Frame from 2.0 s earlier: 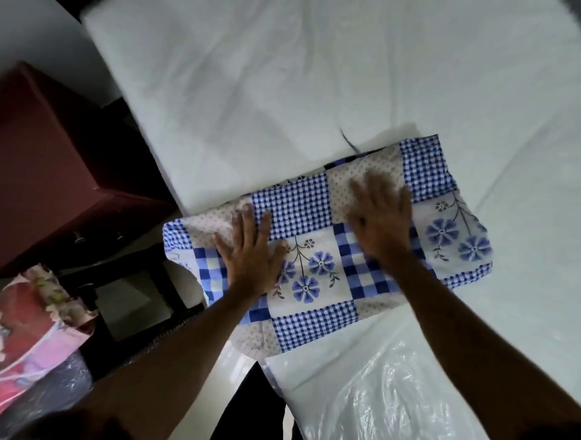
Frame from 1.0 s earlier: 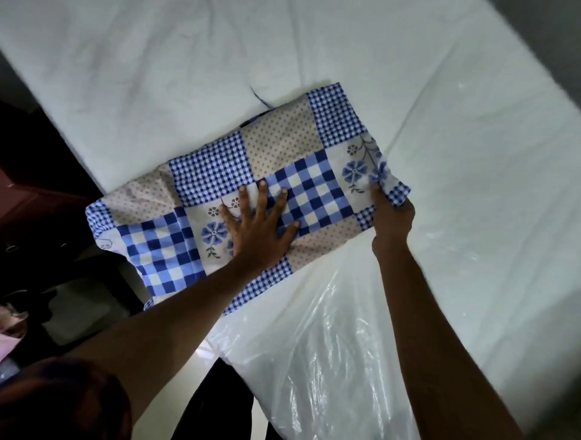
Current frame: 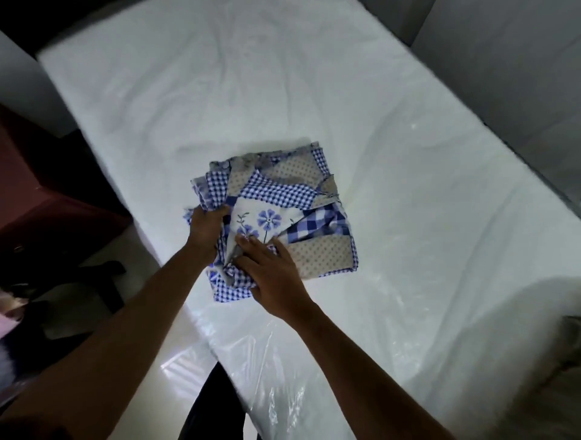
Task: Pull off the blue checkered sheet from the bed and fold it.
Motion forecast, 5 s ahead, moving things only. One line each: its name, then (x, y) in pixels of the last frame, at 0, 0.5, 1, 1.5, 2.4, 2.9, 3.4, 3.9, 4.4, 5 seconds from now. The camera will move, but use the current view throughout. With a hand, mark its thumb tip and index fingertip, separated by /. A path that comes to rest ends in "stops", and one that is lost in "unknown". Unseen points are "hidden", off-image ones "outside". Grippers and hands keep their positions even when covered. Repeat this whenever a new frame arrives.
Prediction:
blue checkered sheet: (274, 222) (269, 227) (271, 227) (271, 220) (263, 222) (257, 215) (256, 215) (256, 218) (273, 264) outside
left hand: (227, 211)/(228, 211) (189, 226)/(183, 219) (275, 189)/(274, 191) (247, 162)/(249, 168) (205, 170)/(203, 167) (257, 222)/(241, 193) (259, 233)/(242, 200) (265, 248)/(256, 216) (268, 229)/(331, 208) outside
right hand: (249, 290)/(235, 261) (276, 229)/(285, 207) (317, 200)/(317, 192) (308, 171)/(312, 176) (298, 163)/(299, 161) (248, 191)/(253, 172) (281, 188)/(291, 164) (295, 215)/(321, 193) (302, 274)/(304, 248) outside

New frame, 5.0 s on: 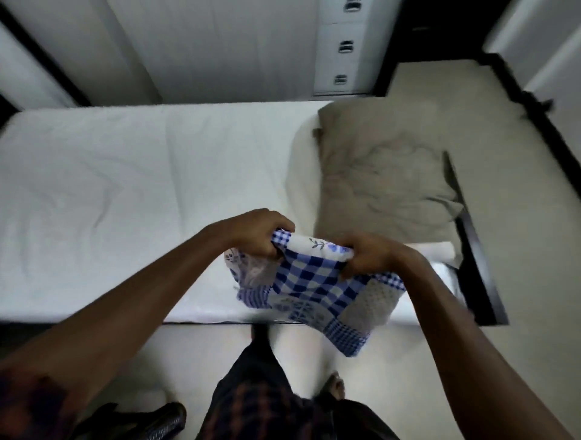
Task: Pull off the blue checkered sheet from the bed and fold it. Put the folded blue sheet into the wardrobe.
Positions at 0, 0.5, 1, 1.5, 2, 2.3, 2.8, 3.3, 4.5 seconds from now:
blue checkered sheet: (313, 281) (484, 300) outside outside (577, 130) (533, 66) outside outside outside
left hand: (278, 259)/(279, 248) (493, 266)/(489, 258) outside outside outside (551, 25)/(557, 16) outside outside outside
right hand: (341, 278)/(329, 261) (572, 307)/(566, 295) outside outside outside outside outside outside outside

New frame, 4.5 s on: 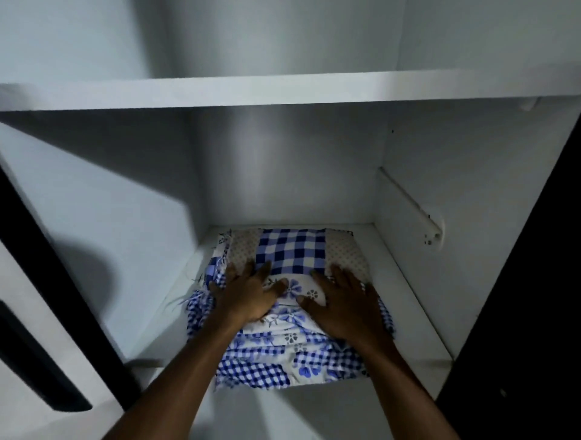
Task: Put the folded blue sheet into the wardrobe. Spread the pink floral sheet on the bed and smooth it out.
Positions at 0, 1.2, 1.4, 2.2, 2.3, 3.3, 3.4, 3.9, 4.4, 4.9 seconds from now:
blue checkered sheet: (290, 304) (262, 267) (262, 267) hidden hidden hidden hidden hidden hidden hidden
left hand: (289, 278)/(270, 258) outside outside unknown
right hand: (299, 294)/(313, 265) outside outside unknown

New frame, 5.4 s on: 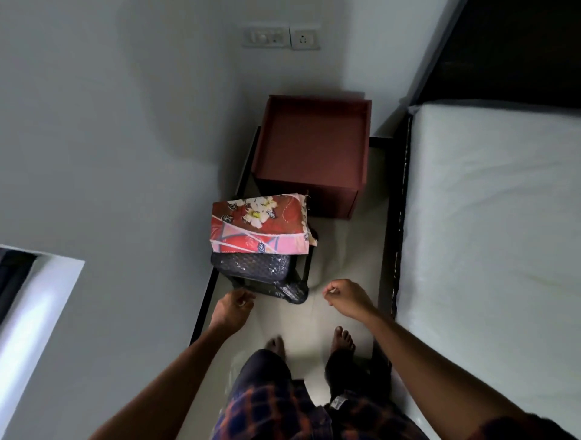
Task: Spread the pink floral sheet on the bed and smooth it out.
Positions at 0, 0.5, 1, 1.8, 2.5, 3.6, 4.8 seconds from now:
pink floral sheet: (261, 225) (262, 223) (266, 220) (543, 235) (529, 266) (522, 312) outside
left hand: (250, 305)/(255, 302) (231, 229)/(220, 220) (238, 227)/(240, 221) (485, 241)/(481, 227) (519, 246)/(491, 229) (524, 311)/(519, 303) outside
right hand: (327, 297)/(325, 300) (288, 245)/(290, 251) (299, 212)/(304, 213) outside (541, 278)/(531, 277) (544, 407)/(545, 403) outside

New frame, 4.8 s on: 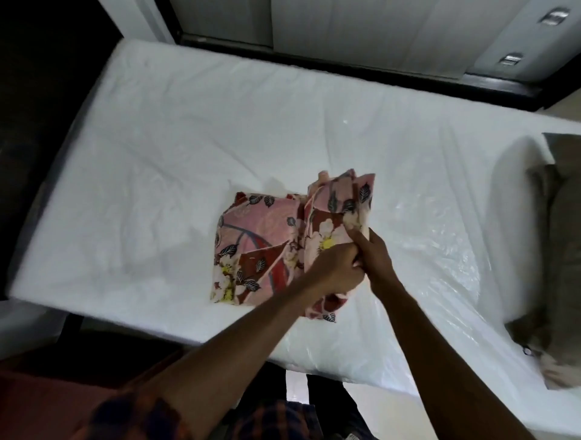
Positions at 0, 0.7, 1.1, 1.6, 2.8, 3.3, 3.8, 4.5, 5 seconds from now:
pink floral sheet: (292, 249) (358, 267) (358, 264) (355, 267) (298, 222) (299, 220) (298, 221) (299, 222) (294, 219)
left hand: (361, 262)/(362, 261) (325, 275)/(330, 263) (317, 231)/(324, 207) (316, 219)/(317, 212) (259, 234)/(244, 228) (244, 256)/(234, 263) (236, 260)/(230, 260) (235, 275)/(224, 276) (255, 262)/(254, 261)
right hand: (350, 228)/(345, 229) (411, 293)/(420, 281) (386, 263)/(409, 268) (402, 292)/(416, 307) (284, 241)/(297, 223) (273, 269)/(276, 248) (279, 263)/(278, 248) (234, 245)/(246, 240) (243, 232)/(249, 246)

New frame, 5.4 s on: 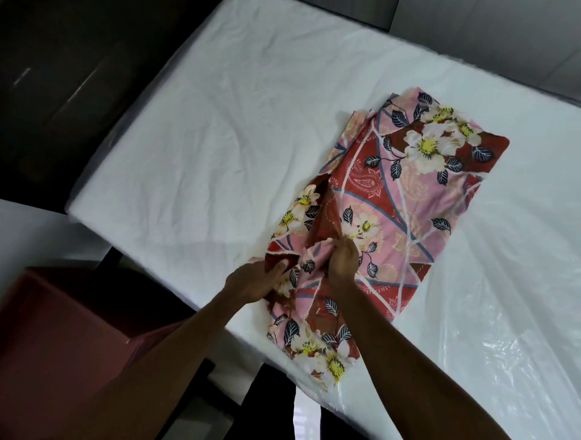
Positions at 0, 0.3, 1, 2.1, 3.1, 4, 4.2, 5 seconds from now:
pink floral sheet: (372, 227) (371, 228) (375, 249) (420, 239) (434, 279) (436, 284) (438, 286) (430, 268)
left hand: (286, 261)/(274, 274) (277, 285)/(266, 266) (341, 265)/(344, 241) (451, 166)/(439, 137) (460, 263)/(459, 231) (417, 287)/(424, 259) (410, 246)/(413, 221) (305, 233)/(298, 221)
right hand: (334, 245)/(326, 247) (339, 243)/(335, 242) (477, 299)/(468, 288) outside (561, 399)/outside (481, 366)/(495, 350) (475, 278)/(488, 271) (340, 252)/(349, 236)

